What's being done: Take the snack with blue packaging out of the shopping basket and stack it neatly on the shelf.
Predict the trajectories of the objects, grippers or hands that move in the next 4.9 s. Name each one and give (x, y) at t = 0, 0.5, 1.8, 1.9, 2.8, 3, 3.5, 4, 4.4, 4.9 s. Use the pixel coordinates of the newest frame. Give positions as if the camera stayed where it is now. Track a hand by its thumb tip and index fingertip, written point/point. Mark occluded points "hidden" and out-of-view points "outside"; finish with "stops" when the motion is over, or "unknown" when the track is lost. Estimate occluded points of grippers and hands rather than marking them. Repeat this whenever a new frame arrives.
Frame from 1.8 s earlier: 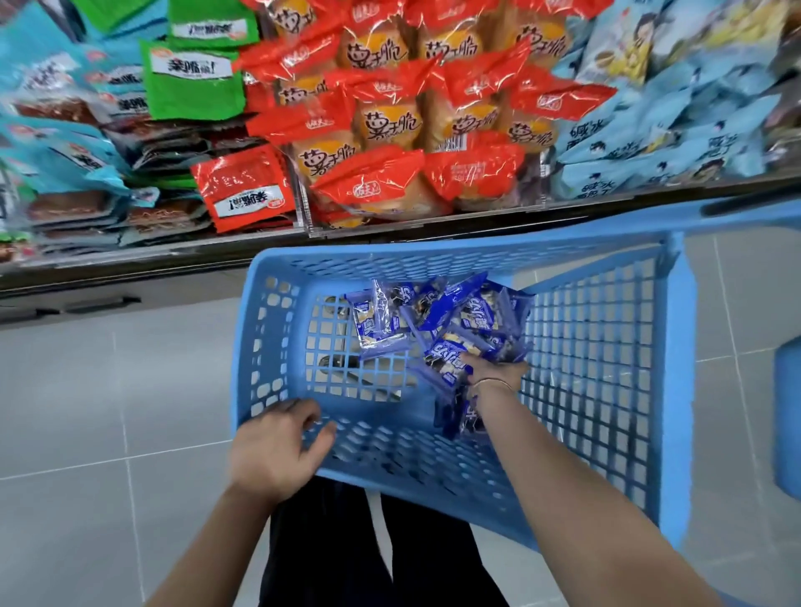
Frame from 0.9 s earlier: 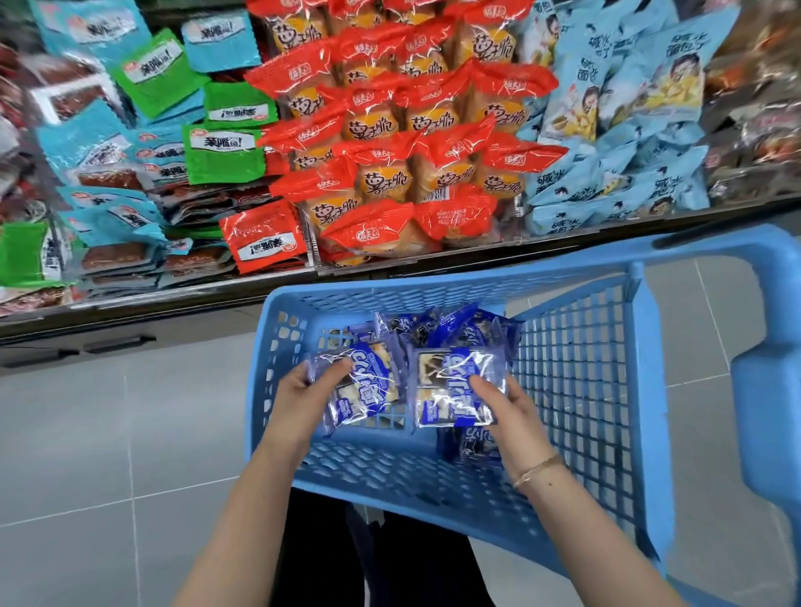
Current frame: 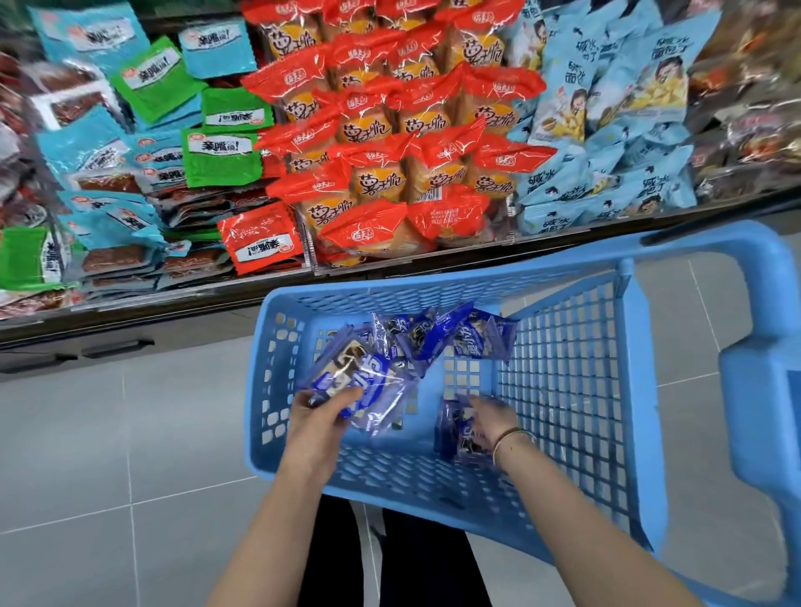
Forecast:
stack of blue snack packets: (359, 379) (336, 402) (348, 408) (322, 407) (170, 486) (29, 566) outside outside outside outside
blue snack packet: (463, 429) (468, 419) (451, 423) (449, 423) (434, 397) (414, 385) (53, 408) outside outside outside
left hand: (361, 395)/(342, 373) (335, 404)/(333, 375) (347, 417)/(350, 397) (329, 420)/(329, 395) (134, 521)/(165, 472) outside/(18, 567) outside outside outside unknown
right hand: (467, 393)/(464, 402) (445, 431)/(499, 415) (429, 391)/(394, 363) (448, 379)/(434, 355) (444, 417)/(452, 404) (422, 417)/(426, 415) (90, 452)/(69, 444) outside outside outside

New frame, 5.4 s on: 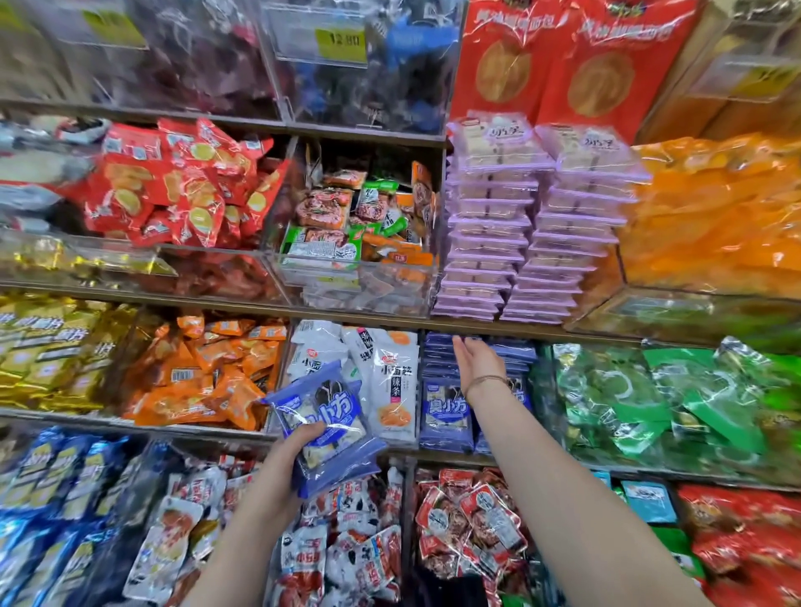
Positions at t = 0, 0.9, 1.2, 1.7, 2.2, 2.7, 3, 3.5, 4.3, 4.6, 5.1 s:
stack of blue snack packets: (325, 427) (377, 443) (363, 441) (370, 433) (370, 431) (391, 449) (365, 440) (373, 439) (507, 400) stops
blue snack packet: hidden (468, 393) (515, 366) (507, 351) (511, 349) hidden hidden hidden hidden hidden hidden
blue snack packet: hidden hidden hidden hidden hidden (405, 433) (471, 394) (506, 398) hidden hidden hidden
left hand: (327, 429)/(338, 422) (375, 418)/(361, 416) (358, 422)/(361, 429) (361, 408)/(361, 417) (360, 407)/(366, 413) (370, 429)/(390, 428) (348, 430)/(347, 413) (357, 430)/(357, 415) (417, 492)/(410, 430) stops
right hand: (460, 342)/(459, 341) (475, 418)/(479, 416) (521, 383)/(527, 387) (512, 346)/(514, 353) (507, 356)/(506, 357) (426, 439)/(428, 441) (488, 404)/(491, 411) (467, 402)/(480, 388) (515, 416)/(515, 416) (498, 445)/(527, 416) (495, 445)/(499, 395)

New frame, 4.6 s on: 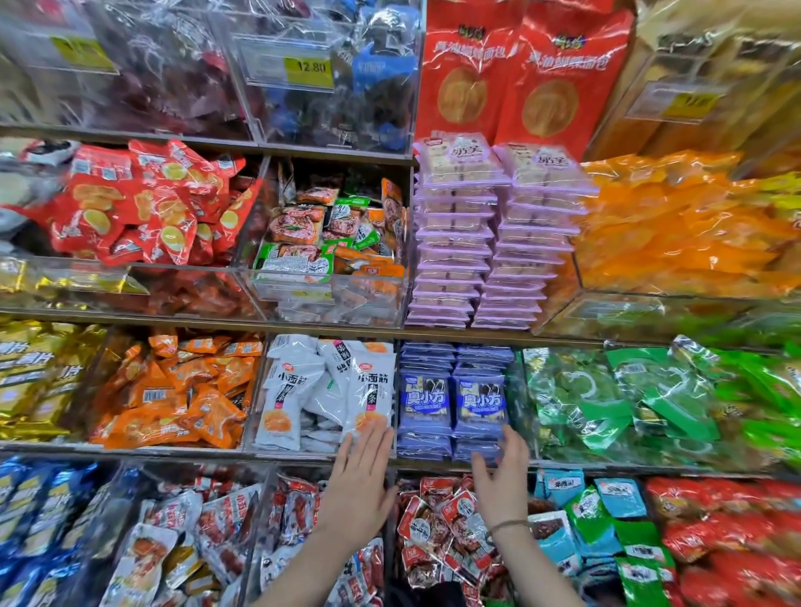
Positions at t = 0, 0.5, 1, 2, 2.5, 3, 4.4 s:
left hand: (395, 500)/(386, 438) (396, 502)/(386, 438) outside outside outside outside outside
right hand: (474, 449)/(501, 420) (472, 450)/(474, 401) outside outside outside outside outside

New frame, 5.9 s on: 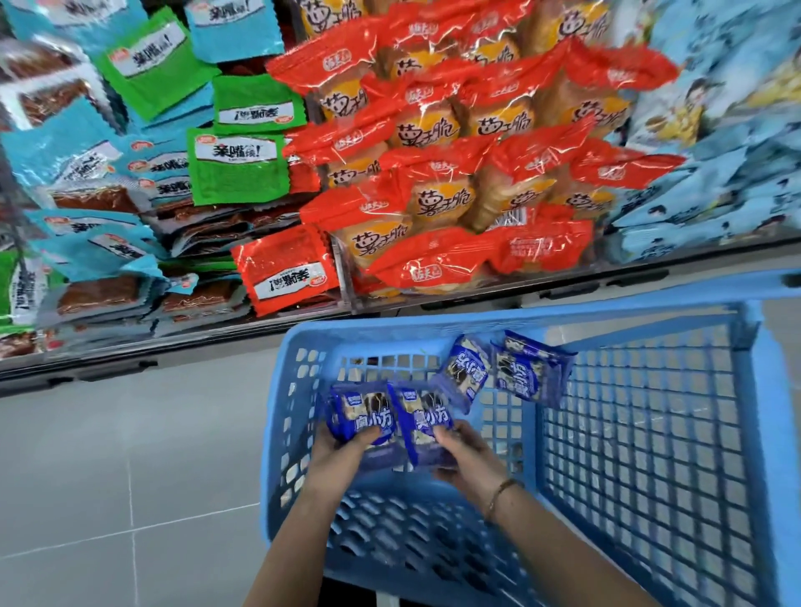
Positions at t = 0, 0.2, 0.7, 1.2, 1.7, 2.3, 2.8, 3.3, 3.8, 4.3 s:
stack of blue snack packets: (363, 423) (380, 410) (374, 414) (365, 427) outside outside outside outside outside hidden
blue snack packet: (424, 422) (421, 418) (387, 411) (375, 424) outside hidden outside hidden hidden hidden
blue snack packet: (464, 370) (464, 370) (462, 368) (481, 413) (462, 426) outside outside outside outside hidden
left hand: (380, 425)/(358, 414) (414, 401)/(396, 399) (381, 411)/(365, 400) (367, 433)/(359, 415) outside outside outside unknown
right hand: (428, 429)/(434, 432) (417, 427)/(424, 425) (450, 368)/(464, 377) (473, 410)/(479, 420) (458, 431)/(467, 413) outside outside outside outside unknown

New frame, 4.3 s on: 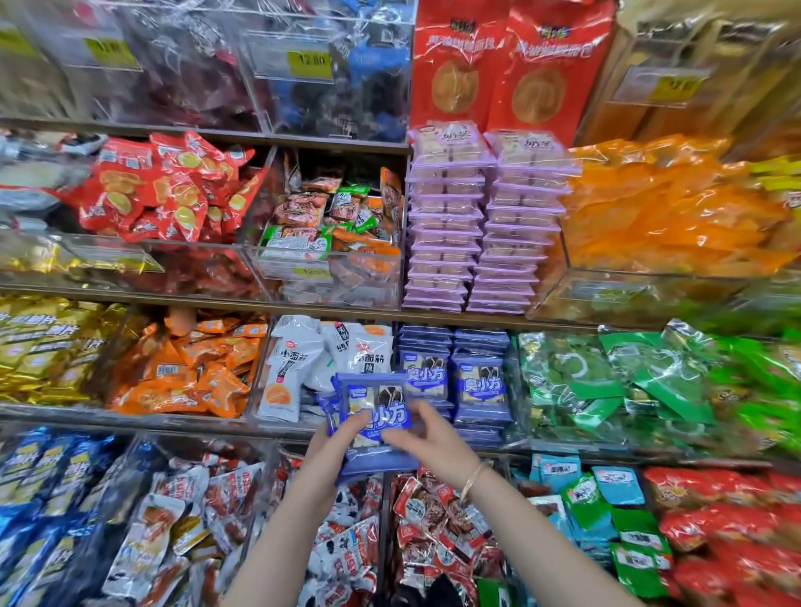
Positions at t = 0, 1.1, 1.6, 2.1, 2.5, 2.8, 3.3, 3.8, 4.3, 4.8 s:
stack of blue snack packets: (369, 423) (369, 429) (363, 436) (348, 429) (380, 425) (429, 399) (424, 368) stops
blue snack packet: (376, 418) (484, 373) stops
blue snack packet: hidden hidden (411, 411) (422, 367) (426, 364) hidden hidden hidden hidden hidden
left hand: (376, 412)/(356, 407) (366, 409)/(345, 411) (372, 409)/(363, 410) (341, 416)/(335, 411) (375, 414)/(376, 410) (412, 378)/(429, 392) (438, 408)/(436, 368) (437, 413)/(435, 368) (456, 568)/(443, 551) outside
right hand: (379, 428)/(390, 409) (480, 411)/(484, 417) (417, 422)/(427, 417) (436, 382)/(438, 385) (390, 447)/(395, 388) (438, 433)/(434, 382) (474, 410)/(468, 362) (462, 405)/(471, 363) (533, 599)/(535, 557) outside

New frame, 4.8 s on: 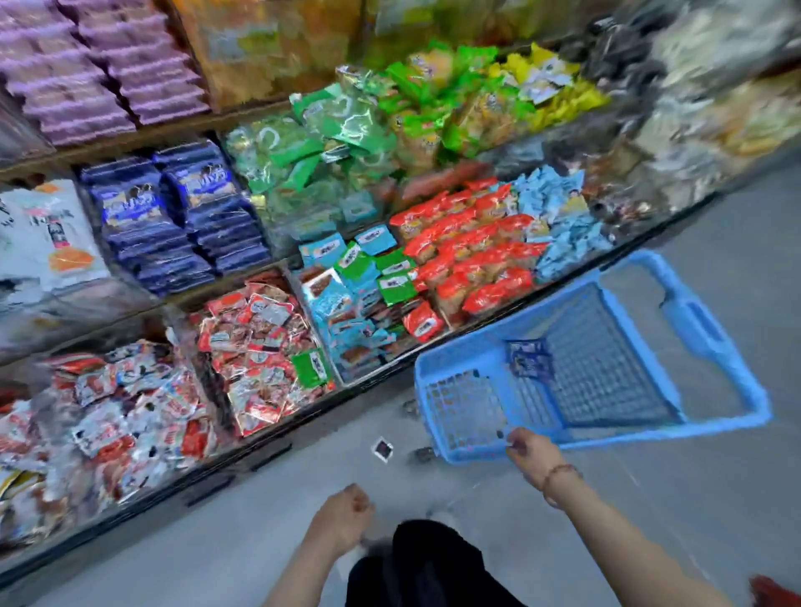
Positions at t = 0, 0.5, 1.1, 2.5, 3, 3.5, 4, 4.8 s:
blue snack packet: (529, 359) (529, 359) (521, 358) (201, 431) (114, 278) (116, 172) (116, 187) (124, 191)
blue snack packet: hidden hidden hidden (285, 372) (204, 254) (180, 157) (183, 168) (180, 169)
left hand: (370, 505)/(368, 510) (438, 417)/(415, 409) (425, 409)/(427, 412) (200, 450)/(192, 431) (107, 291)/(90, 284) (118, 183)/(101, 176) (176, 219)/(131, 173) (178, 241)/(119, 164)
right hand: (510, 452)/(511, 449) (546, 375)/(546, 361) (529, 365)/(528, 345) (297, 399)/(295, 368) (212, 246)/(214, 238) (169, 137)/(157, 120) (194, 228)/(171, 149) (187, 233)/(150, 159)

